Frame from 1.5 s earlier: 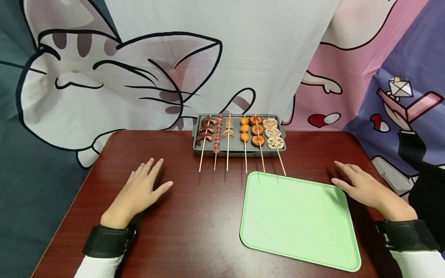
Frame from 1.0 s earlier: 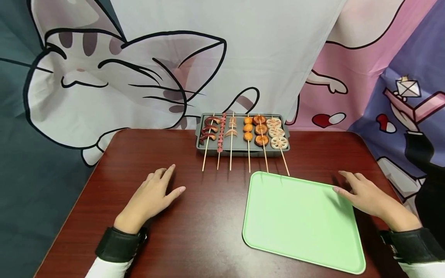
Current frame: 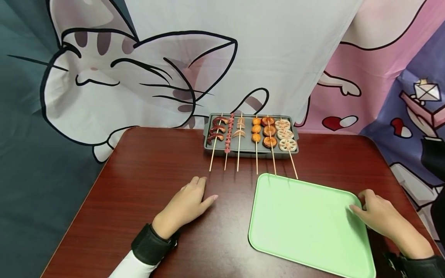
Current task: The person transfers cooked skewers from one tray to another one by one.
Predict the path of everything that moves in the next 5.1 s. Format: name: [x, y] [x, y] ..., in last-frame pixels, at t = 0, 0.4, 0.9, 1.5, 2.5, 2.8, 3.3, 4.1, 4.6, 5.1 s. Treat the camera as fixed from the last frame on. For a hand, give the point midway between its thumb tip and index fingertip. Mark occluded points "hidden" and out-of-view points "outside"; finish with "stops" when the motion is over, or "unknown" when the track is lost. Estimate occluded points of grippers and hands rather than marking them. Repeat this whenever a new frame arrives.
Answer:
light green plastic tray: [309, 224] [309, 224] [309, 224] [304, 223] [284, 218] [277, 216] [268, 212] [255, 204] [253, 200] [253, 200]
left hand: [206, 187] [218, 188] [234, 190] [243, 193] [231, 192] [223, 187] [214, 186] [203, 183] stops
right hand: [350, 201] [354, 209] [355, 216] [350, 215] [329, 208] [321, 205] [311, 202] [295, 192] [293, 187] [293, 181]

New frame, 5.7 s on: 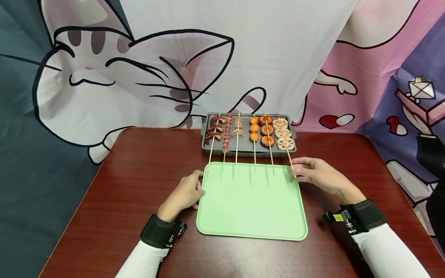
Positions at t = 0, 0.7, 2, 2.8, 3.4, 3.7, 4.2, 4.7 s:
lotus root slice skewer: [283, 135] [283, 135] [285, 136] [291, 143] [291, 155] [293, 163] [289, 174] [289, 181]
right hand: [287, 166] [282, 163] [283, 171] [284, 183] [285, 197] [286, 205] [284, 217] [284, 225]

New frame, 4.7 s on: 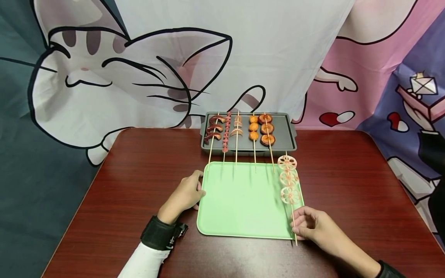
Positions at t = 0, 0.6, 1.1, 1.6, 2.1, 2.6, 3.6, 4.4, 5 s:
lotus root slice skewer: [289, 180] [290, 189] [290, 191] [290, 190] [289, 195] stops
right hand: [285, 225] [289, 233] [290, 233] [291, 232] [291, 230] [296, 212] [279, 162] [269, 158] [264, 157]

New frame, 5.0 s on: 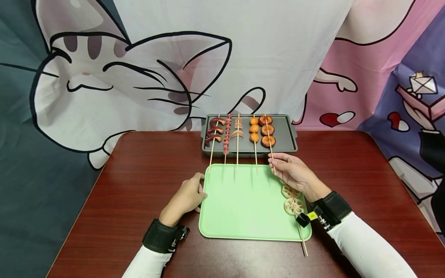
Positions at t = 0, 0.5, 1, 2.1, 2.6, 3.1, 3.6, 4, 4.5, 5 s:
brown mushroom skewer: [268, 131] [268, 132] [270, 131] [273, 144] [276, 152] [276, 162] [278, 172] [277, 177] [275, 183] [275, 188]
right hand: [265, 158] [266, 159] [266, 161] [271, 183] [274, 194] [277, 206] [278, 217] [277, 222] [277, 228] [277, 231]

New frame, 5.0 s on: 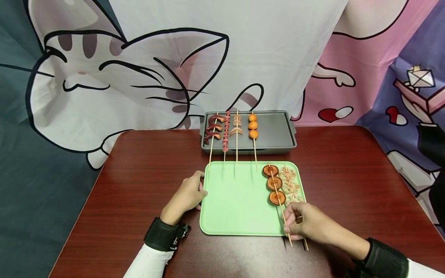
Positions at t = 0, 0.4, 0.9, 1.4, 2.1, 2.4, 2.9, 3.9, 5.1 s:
right hand: [278, 227] [276, 228] [275, 229] [277, 215] [273, 176] [271, 165] [264, 157] [249, 155] [250, 160]

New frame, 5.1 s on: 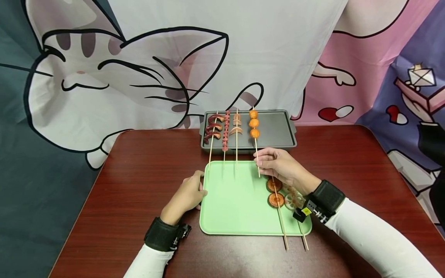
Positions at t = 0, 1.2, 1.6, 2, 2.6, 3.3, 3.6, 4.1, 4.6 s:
orange fish ball skewer: [254, 124] [255, 142] [258, 150] [259, 162] [259, 171] [259, 181] [259, 184] stops
right hand: [250, 160] [255, 189] [258, 198] [260, 210] [260, 219] [261, 227] [261, 228] [262, 225] [259, 229]

